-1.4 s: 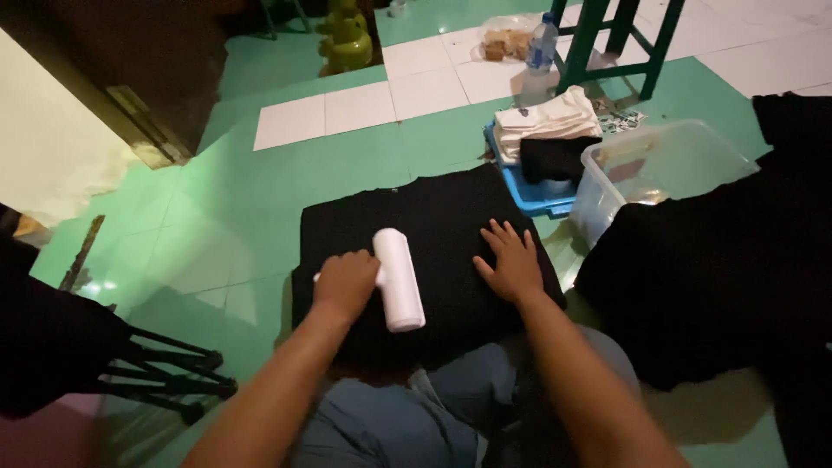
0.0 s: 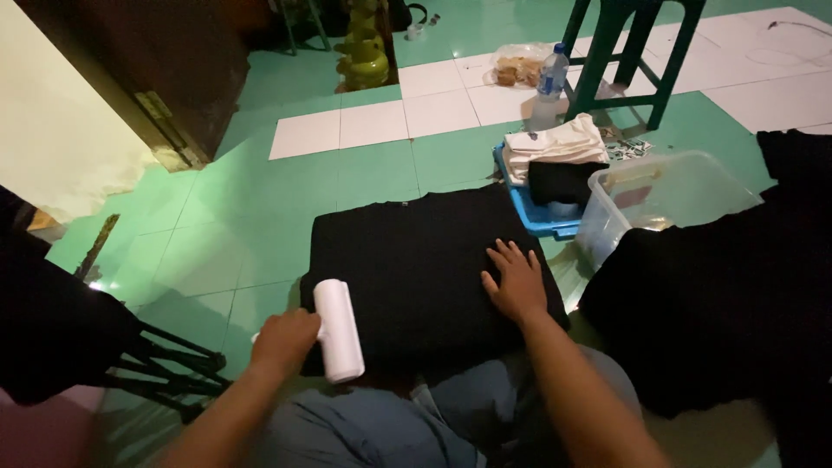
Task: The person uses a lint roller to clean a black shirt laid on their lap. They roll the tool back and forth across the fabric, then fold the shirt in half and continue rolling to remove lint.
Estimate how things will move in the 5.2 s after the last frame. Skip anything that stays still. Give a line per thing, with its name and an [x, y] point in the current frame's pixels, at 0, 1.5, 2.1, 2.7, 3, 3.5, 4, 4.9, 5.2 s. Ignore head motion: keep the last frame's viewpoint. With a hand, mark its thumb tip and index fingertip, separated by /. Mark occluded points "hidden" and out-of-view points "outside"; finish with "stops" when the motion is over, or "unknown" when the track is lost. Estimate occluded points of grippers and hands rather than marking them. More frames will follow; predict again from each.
white lint roller: [337, 330] [256, 313] [372, 251] [387, 266] [402, 270] [392, 276] [451, 266] [466, 277] [534, 266]
left hand: [301, 328]/[304, 338] [229, 315]/[228, 323] [374, 268]/[386, 269] [410, 278]/[412, 273] [430, 309]/[440, 302] [361, 279]/[351, 265] stops
right hand: [485, 273]/[489, 252] [486, 272]/[489, 252] [427, 323]/[420, 277] [423, 288]/[418, 282] [451, 275]/[445, 275] [426, 254]/[422, 273] [471, 243]/[471, 246] [491, 250]/[494, 256] [559, 242]/[561, 262]

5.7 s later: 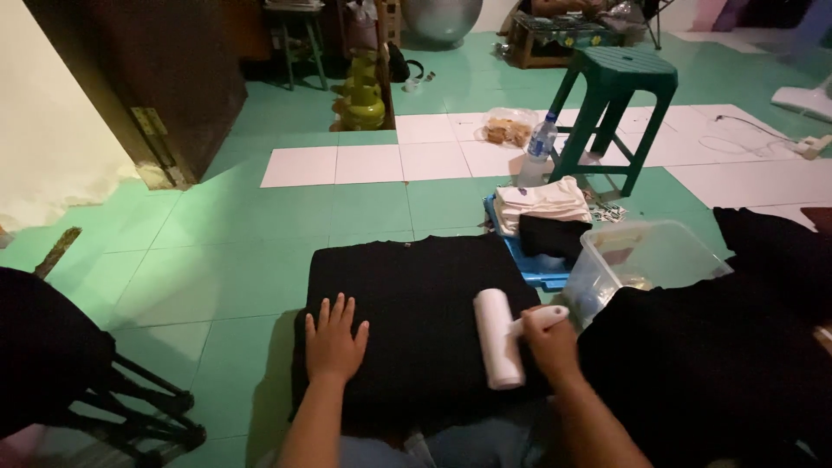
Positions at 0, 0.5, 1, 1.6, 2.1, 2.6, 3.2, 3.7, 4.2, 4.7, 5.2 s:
white lint roller: [502, 338] [468, 337] [531, 334] [534, 329] [515, 339] [494, 345] [521, 335] [520, 334] [449, 334] [510, 323] [508, 322]
right hand: [526, 315]/[525, 316] [499, 318]/[496, 318] [561, 315]/[560, 316] [557, 311]/[555, 314] [539, 313]/[538, 316] [520, 317]/[516, 318] [539, 313]/[540, 317] [541, 311]/[545, 311] [469, 308]/[466, 311] [533, 300]/[533, 301] [532, 303]/[533, 303]

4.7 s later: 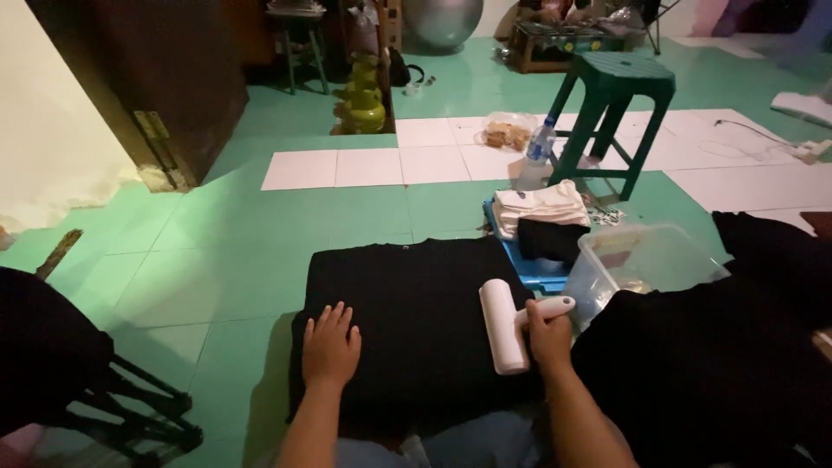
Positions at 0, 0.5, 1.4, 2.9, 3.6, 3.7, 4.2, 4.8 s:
white lint roller: [507, 325] [505, 324] [457, 326] [469, 312] [469, 336] [492, 332] [535, 306] [568, 328]
right hand: [530, 302]/[530, 302] [529, 304]/[530, 305] [477, 303]/[476, 303] [486, 287]/[489, 293] [492, 308]/[490, 307] [511, 309]/[512, 310] [560, 290]/[564, 298] [584, 305]/[592, 309]

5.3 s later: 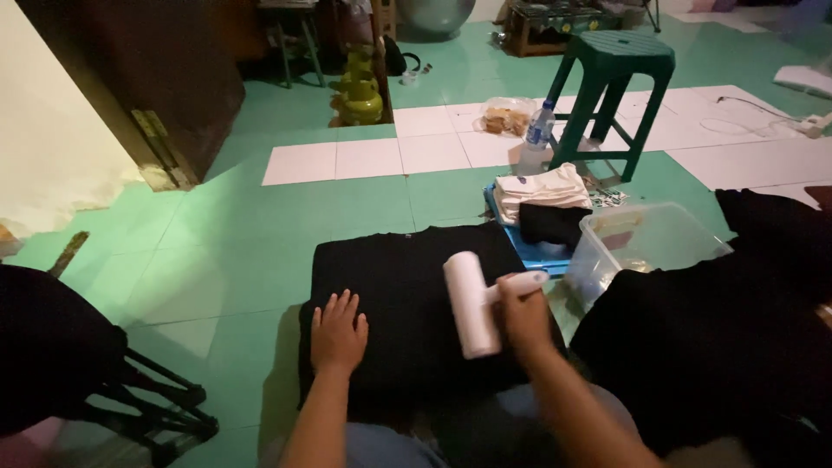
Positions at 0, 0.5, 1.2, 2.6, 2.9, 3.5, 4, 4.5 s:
white lint roller: [474, 303] [543, 313] [429, 320] [535, 297] [429, 302] [497, 306] [441, 317] [545, 292]
right hand: [497, 284]/[499, 283] [558, 285]/[566, 292] [448, 295]/[451, 298] [556, 279]/[562, 283] [457, 283]/[460, 290] [516, 283]/[523, 289] [459, 291]/[464, 295] [565, 273]/[572, 276]

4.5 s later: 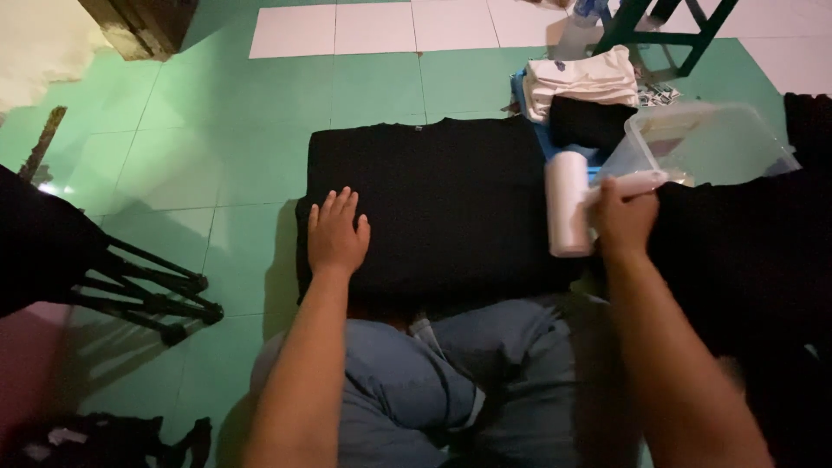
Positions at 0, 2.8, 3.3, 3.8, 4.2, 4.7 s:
white lint roller: [571, 203] [441, 224] [451, 223] [477, 210] [553, 203] [493, 219]
right hand: [599, 183]/[606, 187] [465, 201]/[469, 199] [477, 198]/[480, 198] [503, 189]/[512, 195] [583, 178]/[594, 183] [525, 195]/[528, 201]

